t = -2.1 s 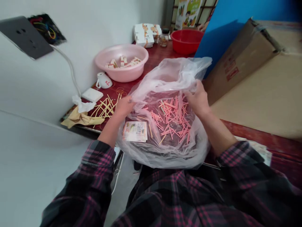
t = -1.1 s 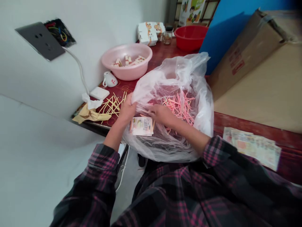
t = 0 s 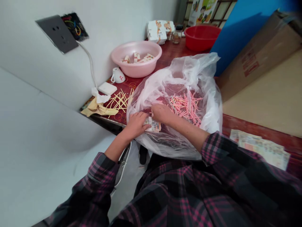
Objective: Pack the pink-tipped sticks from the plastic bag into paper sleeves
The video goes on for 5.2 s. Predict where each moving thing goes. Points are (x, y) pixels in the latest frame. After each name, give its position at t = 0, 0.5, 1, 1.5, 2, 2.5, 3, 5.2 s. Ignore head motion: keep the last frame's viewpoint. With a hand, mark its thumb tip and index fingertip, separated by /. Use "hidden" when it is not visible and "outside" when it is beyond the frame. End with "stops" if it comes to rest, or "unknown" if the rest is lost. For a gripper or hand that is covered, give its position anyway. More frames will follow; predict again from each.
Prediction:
translucent plastic bag: (178, 108) (178, 108) (178, 108) (178, 108) (178, 108) (177, 107) (202, 84) (172, 107)
stack of printed paper sleeves: (152, 125) (152, 123) (146, 122) (145, 121) (135, 113) (112, 102) (133, 108) hidden
pile of pink sticks: (185, 107) (181, 114) (185, 107) (185, 107) (182, 114) (184, 111) (180, 108) (174, 110)
left hand: (148, 125)/(149, 118) (149, 124)/(149, 120) (144, 125)/(145, 122) (145, 123)/(144, 119) (131, 114)/(127, 109) (108, 103)/(103, 99) (130, 106)/(125, 103) (155, 105)/(152, 104)
right hand: (153, 113)/(151, 113) (178, 99)/(172, 96) (157, 115)/(149, 117) (159, 121)/(157, 123) (174, 105)/(171, 103) (150, 120)/(150, 123) (212, 83)/(207, 82) (196, 83)/(194, 81)

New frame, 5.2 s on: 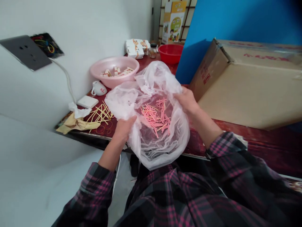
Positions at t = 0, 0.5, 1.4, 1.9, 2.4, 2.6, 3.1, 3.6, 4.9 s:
translucent plastic bag: (153, 115) (161, 100) (164, 116) (164, 112) (164, 113) (164, 112) (161, 113) stops
pile of pink sticks: (156, 117) (156, 114) (164, 120) (161, 117) (161, 116) (160, 109) (163, 115) (162, 115) (161, 118)
left hand: (137, 115)/(134, 114) (142, 110)/(139, 108) (170, 153)/(172, 139) (162, 143)/(159, 146) (164, 144)/(165, 142) (159, 130)/(160, 129) (157, 126)/(157, 127) (156, 118)/(157, 117) (160, 111)/(163, 113)
right hand: (170, 93)/(169, 90) (176, 75)/(175, 61) (176, 128)/(169, 124) (168, 125)/(161, 120) (165, 117)/(160, 118) (157, 122)/(152, 122) (170, 110)/(164, 108) (169, 116)/(163, 115) (162, 110)/(162, 113)

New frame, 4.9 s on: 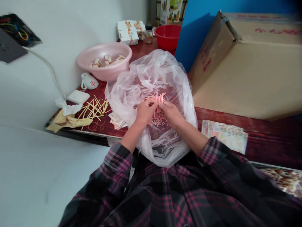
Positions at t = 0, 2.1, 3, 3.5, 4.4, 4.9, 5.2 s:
translucent plastic bag: (155, 106) (154, 109) (163, 106) (167, 105) (161, 110) stops
small bunch of pink sticks: (159, 100) (161, 104) (168, 105) (148, 103) (156, 100) (182, 111) (182, 113)
printed paper sleeve: hidden hidden hidden hidden (139, 103) (164, 113) (166, 114)
left hand: (155, 104)/(158, 106) (138, 107)/(116, 93) unknown
right hand: (157, 103)/(157, 107) (156, 106)/(157, 105) (160, 102)/(164, 107) (143, 106)/(145, 110) (145, 99)/(158, 108) (168, 111)/(173, 115) (170, 114)/(175, 118)

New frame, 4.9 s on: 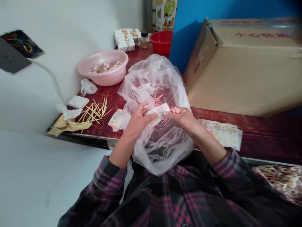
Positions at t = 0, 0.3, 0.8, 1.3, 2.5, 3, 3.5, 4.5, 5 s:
small bunch of pink sticks: (175, 111) (176, 113) (179, 113) (181, 114) (176, 119) (187, 111) (184, 110) (177, 109) (169, 108)
printed paper sleeve: (159, 114) (160, 114) (165, 120) (164, 119) (165, 123) (166, 120) (165, 119) (163, 119) (161, 123)
left hand: (157, 113)/(150, 101) (155, 117)/(154, 105) (161, 116)/(162, 116) (158, 114)/(158, 117) stops
right hand: (161, 112)/(167, 116) (163, 114)/(169, 119) (167, 112)/(178, 119) (168, 114)/(175, 120) (163, 121)/(172, 125) (174, 106)/(175, 117) unknown

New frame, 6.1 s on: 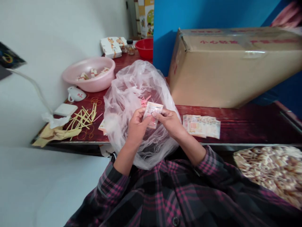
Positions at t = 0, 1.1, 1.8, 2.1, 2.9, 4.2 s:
stack of printed paper sleeves: (106, 125) (106, 125) (114, 125) (107, 124) stops
pile of pink sticks: (145, 102) (145, 102) (145, 102) (145, 102) (145, 102) (146, 110)
small bunch of pink sticks: (152, 120) (196, 126) stops
printed paper sleeve: (152, 115) (196, 127) stops
printed paper sleeve: hidden hidden hidden (99, 114) (146, 115) (153, 133)
left hand: (153, 116)/(149, 110) (140, 122)/(134, 110) (109, 123)/(110, 123) (97, 118)/(100, 119) (143, 116)/(135, 103) (150, 131)/(152, 133)
right hand: (150, 114)/(150, 114) (140, 114)/(136, 113) (138, 118)/(134, 115) (139, 115)/(135, 111) (150, 114)/(149, 117) (154, 115)/(149, 117)

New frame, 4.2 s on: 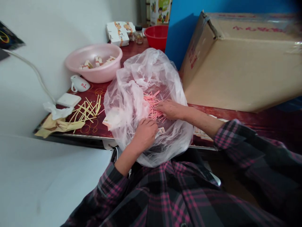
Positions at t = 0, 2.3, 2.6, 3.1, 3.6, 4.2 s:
pile of pink sticks: (153, 105) (150, 98) stops
printed paper sleeve: (160, 132) (159, 117) (161, 118) (159, 118) (158, 118) (157, 114)
small bunch of pink sticks: hidden (174, 101) (177, 105) (168, 103) (167, 102) (159, 115)
left hand: (157, 129)/(158, 131) (159, 112)/(154, 114) (160, 111)/(155, 114) (159, 111)/(154, 113) (157, 111)/(153, 113) (154, 106)/(150, 109)
right hand: (162, 112)/(156, 113) (169, 99)/(163, 96) (171, 105)/(168, 105) (163, 102)/(159, 103) (160, 104)/(163, 89) (158, 107)/(158, 98)

